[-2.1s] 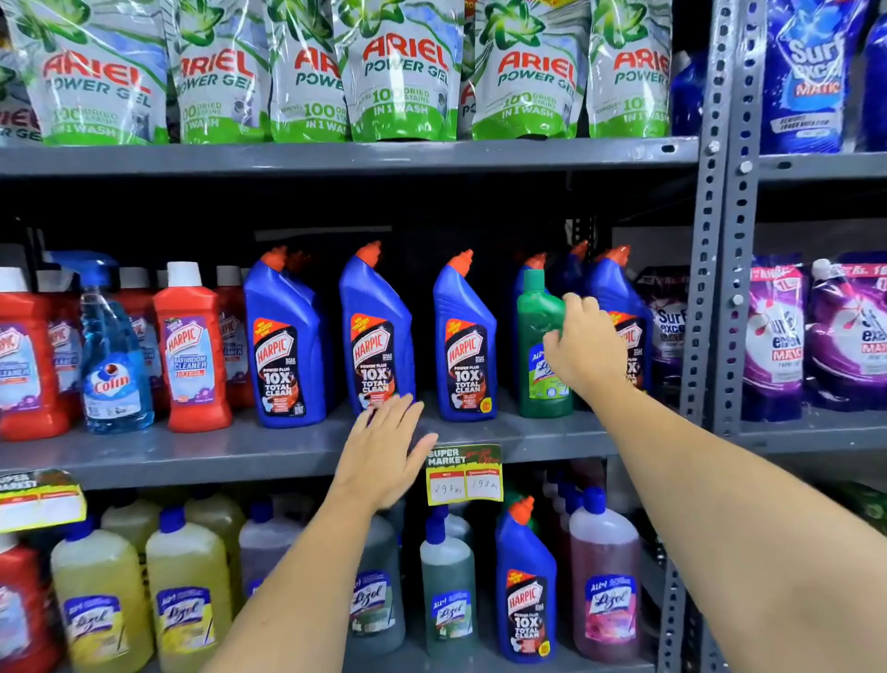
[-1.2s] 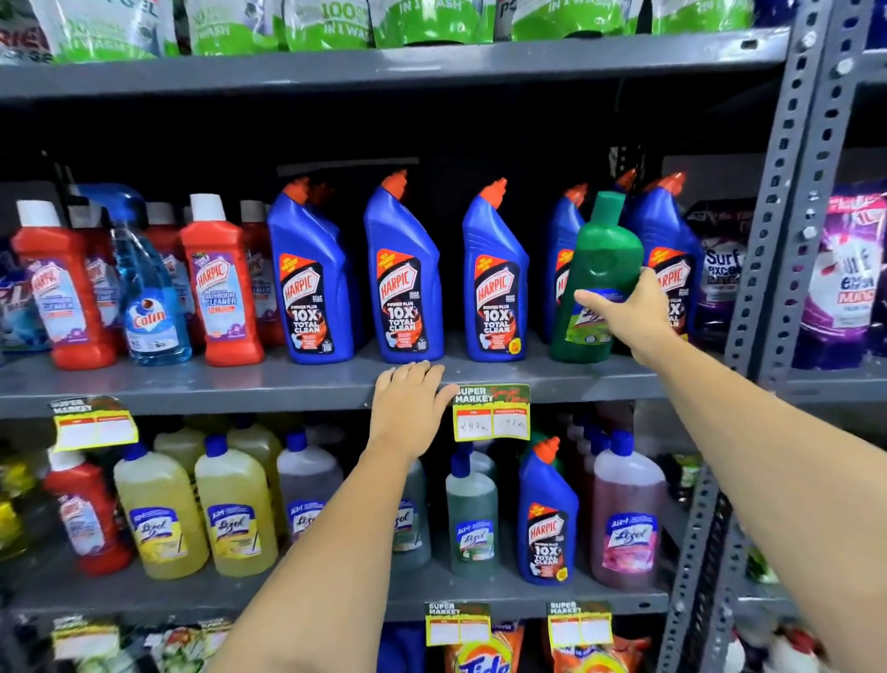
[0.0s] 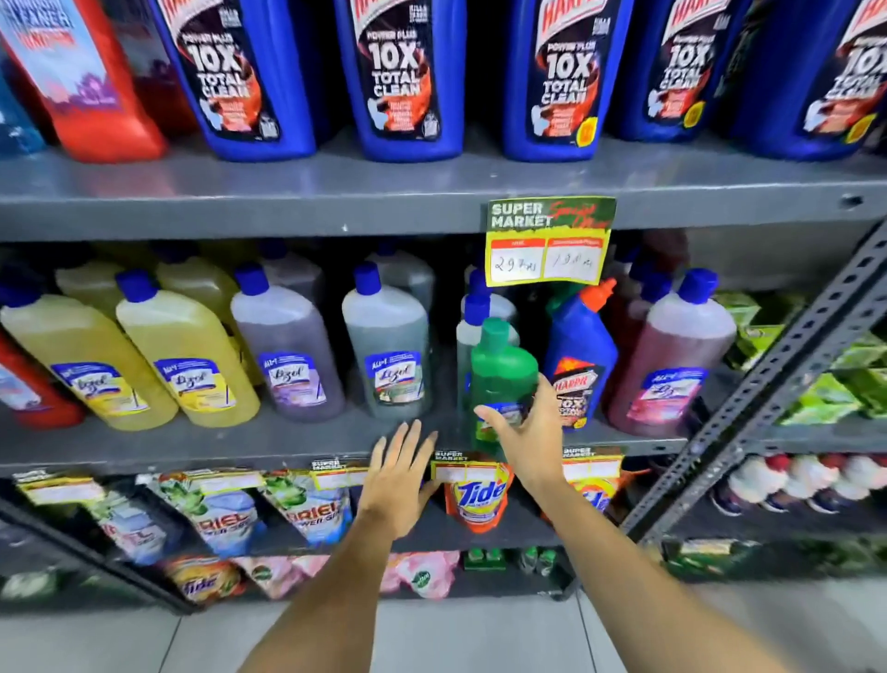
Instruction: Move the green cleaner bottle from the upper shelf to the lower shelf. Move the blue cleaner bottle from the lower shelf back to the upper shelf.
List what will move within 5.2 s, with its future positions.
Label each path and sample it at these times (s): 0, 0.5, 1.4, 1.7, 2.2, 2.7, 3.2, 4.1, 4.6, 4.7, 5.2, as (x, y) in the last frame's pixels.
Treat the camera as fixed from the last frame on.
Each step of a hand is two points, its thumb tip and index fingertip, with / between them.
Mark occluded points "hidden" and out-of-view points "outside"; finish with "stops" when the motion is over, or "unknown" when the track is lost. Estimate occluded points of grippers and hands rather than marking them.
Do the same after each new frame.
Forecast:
blue Harpic cleaner bottle: (578, 358) (578, 358) (573, 359) (607, 383) outside outside outside outside stops
left hand: (436, 475)/(429, 432) (444, 477)/(429, 430) (448, 479)/(429, 430) (451, 466)/(428, 424) (493, 185)/(468, 139) (486, 194)/(458, 174) (491, 190)/(458, 181) (494, 186)/(459, 174) (485, 192)/(457, 172) stops
right hand: (477, 409)/(514, 375) (481, 431)/(511, 392) (548, 364)/(601, 326) (575, 395)/(628, 363) outside outside outside (628, 125)/(793, 43) (628, 137)/(751, 66) (627, 137)/(753, 64) (630, 135)/(780, 44)

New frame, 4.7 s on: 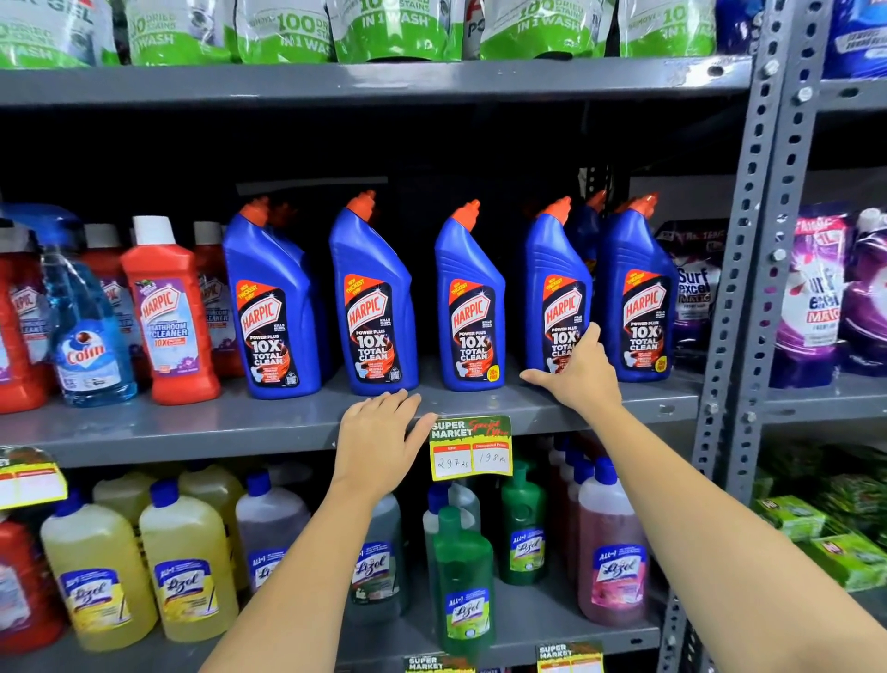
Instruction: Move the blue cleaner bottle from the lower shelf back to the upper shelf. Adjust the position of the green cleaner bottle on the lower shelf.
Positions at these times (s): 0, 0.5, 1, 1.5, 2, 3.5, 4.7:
green Lizol cleaner bottle: (463, 583) (463, 583) (463, 583) (462, 573) (482, 566) (531, 551) (531, 546)
blue Harpic cleaner bottle: (557, 291) (557, 293) (555, 346) stops
left hand: (426, 417)/(411, 401) (426, 417)/(412, 399) (404, 586)/(400, 563) (402, 671)/(407, 629) outside/(408, 630) outside/(407, 631) outside/(407, 630)
right hand: (519, 375)/(585, 332) (520, 374)/(594, 324) (506, 538)/(522, 506) (427, 613)/(492, 559) (452, 612)/(506, 573) (495, 603)/(547, 570) (499, 602)/(547, 565)

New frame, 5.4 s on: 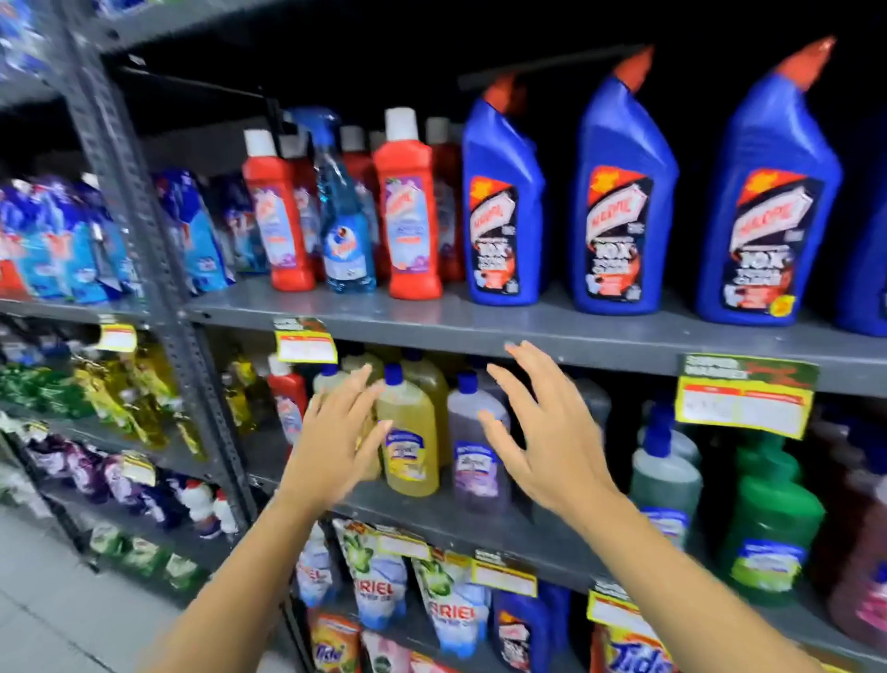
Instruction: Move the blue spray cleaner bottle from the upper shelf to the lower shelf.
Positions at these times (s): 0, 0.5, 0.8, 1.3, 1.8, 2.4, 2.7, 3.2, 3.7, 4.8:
blue Colin spray bottle: (340, 211) (340, 211) (340, 211) (340, 211) (341, 208) (280, 179) (220, 262) (336, 435) (364, 439) (374, 441)
left hand: (389, 420)/(382, 386) (250, 310)/(254, 275) (243, 308)/(248, 278) (264, 312)/(272, 298) (266, 312)/(269, 311) (265, 310)/(269, 311) (243, 347)/(246, 323) (307, 495)/(324, 474) (322, 494)/(333, 476) (321, 492)/(332, 476)
right hand: (487, 410)/(497, 371) (326, 284)/(343, 254) (312, 271)/(325, 248) (327, 240)/(348, 224) (310, 229)/(370, 220) (247, 217)/(303, 203) (184, 312)/(241, 286) (307, 451)/(358, 441) (337, 459)/(382, 447) (346, 498)/(391, 470)

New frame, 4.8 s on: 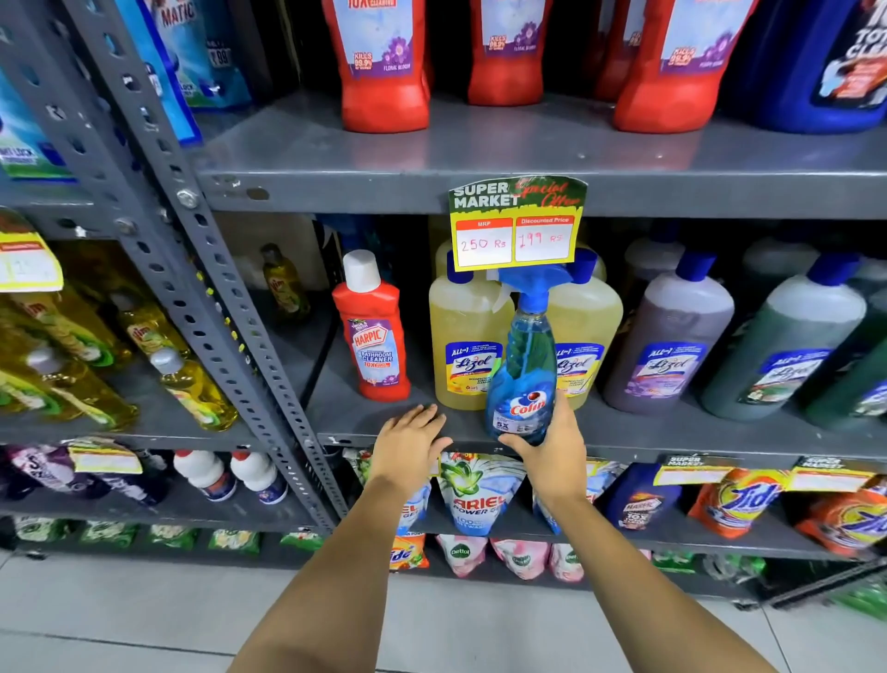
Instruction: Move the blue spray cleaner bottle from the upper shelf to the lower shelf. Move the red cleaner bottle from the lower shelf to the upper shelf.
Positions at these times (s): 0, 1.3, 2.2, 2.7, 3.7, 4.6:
red Harpic bathroom cleaner bottle: (371, 330) (367, 336) outside outside outside (519, 56)
left hand: (447, 434)/(442, 410) (379, 435)/(360, 398) (410, 165)/(396, 165) (413, 166)/(401, 158) (409, 160)/(398, 152) (404, 161)/(399, 144)
right hand: (500, 437)/(545, 391) (346, 361)/(375, 333) outside (520, 123)/(561, 63) (491, 88)/(544, 33) (520, 53)/outside

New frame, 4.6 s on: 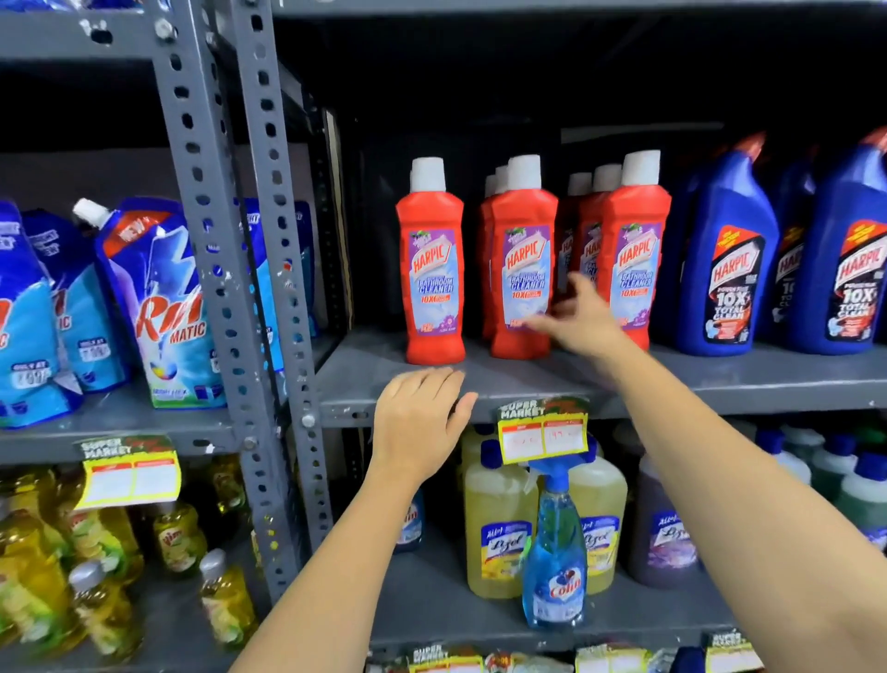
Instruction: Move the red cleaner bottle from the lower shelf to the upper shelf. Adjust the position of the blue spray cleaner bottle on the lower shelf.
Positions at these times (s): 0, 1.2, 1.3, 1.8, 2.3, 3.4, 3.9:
blue Colin spray bottle: (554, 547) (550, 536) (539, 538) (482, 534) (432, 533) (394, 523) (393, 523)
left hand: (466, 389)/(457, 376) (411, 629)/(404, 591) (411, 629)/(403, 592) (408, 650)/(399, 602) outside/(395, 617) outside/(392, 622) outside/(394, 623)
right hand: (525, 318)/(560, 280) (544, 589)/(559, 554) (532, 590)/(550, 556) (478, 591)/(500, 555) (435, 580)/(454, 547) (393, 549)/(406, 507) (391, 549)/(405, 509)

